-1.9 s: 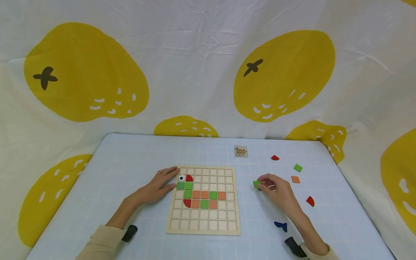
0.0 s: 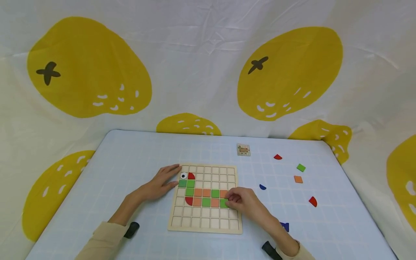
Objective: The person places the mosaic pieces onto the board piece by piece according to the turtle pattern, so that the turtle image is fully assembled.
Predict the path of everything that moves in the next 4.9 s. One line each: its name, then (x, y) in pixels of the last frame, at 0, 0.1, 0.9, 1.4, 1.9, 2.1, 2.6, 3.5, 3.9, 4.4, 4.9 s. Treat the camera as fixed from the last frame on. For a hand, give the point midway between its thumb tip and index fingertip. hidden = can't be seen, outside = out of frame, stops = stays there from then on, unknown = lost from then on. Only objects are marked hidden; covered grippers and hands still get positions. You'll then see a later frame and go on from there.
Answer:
green square tile: (301, 168) (301, 168) (301, 168) (301, 168) (301, 168) (301, 168) (301, 168) (299, 168) (288, 169) (277, 170) (261, 170)
right hand: (224, 204) (224, 203) (246, 188) (265, 178) (278, 171) (282, 169) (292, 164) (298, 169) (289, 170) (278, 169) (262, 171)

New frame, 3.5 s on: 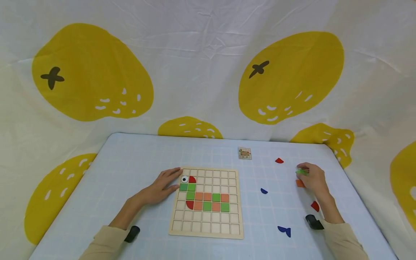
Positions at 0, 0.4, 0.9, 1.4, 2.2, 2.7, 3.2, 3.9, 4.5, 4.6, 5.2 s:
green square tile: (300, 172) (290, 173) (278, 174) (262, 174) (237, 176) (223, 180) (211, 185) (207, 188) stops
right hand: (299, 172) (291, 173) (279, 173) (263, 175) (238, 177) (223, 181) (212, 185) (208, 189) (223, 183) (226, 183) (250, 180)

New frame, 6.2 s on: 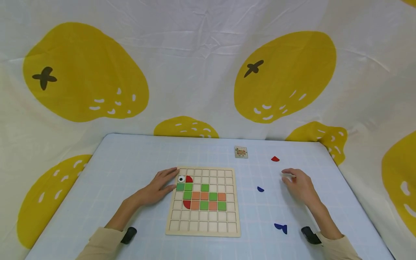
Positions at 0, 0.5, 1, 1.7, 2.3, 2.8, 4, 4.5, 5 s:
orange square tile: (296, 181) (296, 181) (295, 181) (276, 179) (254, 176) (235, 178) (213, 188) stops
right hand: (284, 178) (293, 182) (292, 184) (277, 178) (254, 176) (234, 179) (212, 188) (214, 186) (233, 176)

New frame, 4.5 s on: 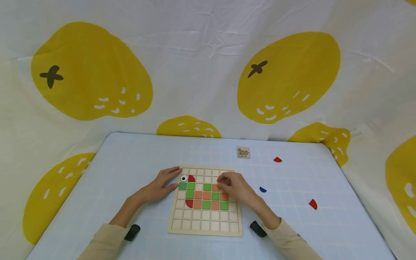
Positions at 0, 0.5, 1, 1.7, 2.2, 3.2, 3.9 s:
red quarter-circle tile: (278, 160) (278, 160) (278, 160) (278, 160) (277, 160) (273, 159) (268, 160)
right hand: (216, 186) (235, 176) (256, 169) (274, 160) (278, 162) (274, 162) (269, 163)

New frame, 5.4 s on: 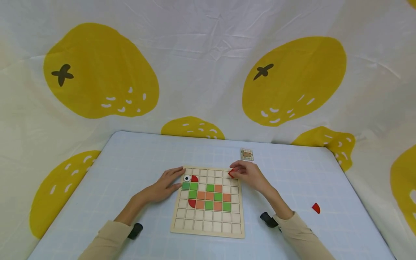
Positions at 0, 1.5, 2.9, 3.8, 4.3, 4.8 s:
red quarter-circle tile: (232, 173) (201, 187) stops
right hand: (230, 173) (198, 189) (226, 179) (269, 180) (290, 185) (310, 196)

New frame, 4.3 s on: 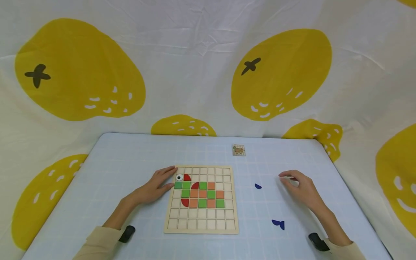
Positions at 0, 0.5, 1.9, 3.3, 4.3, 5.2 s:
red quarter-circle tile: (307, 199) (307, 199) (288, 189) (243, 179) (220, 184) (218, 186)
right hand: (282, 179) (301, 189) (288, 187) (243, 178) (219, 183) (221, 185)

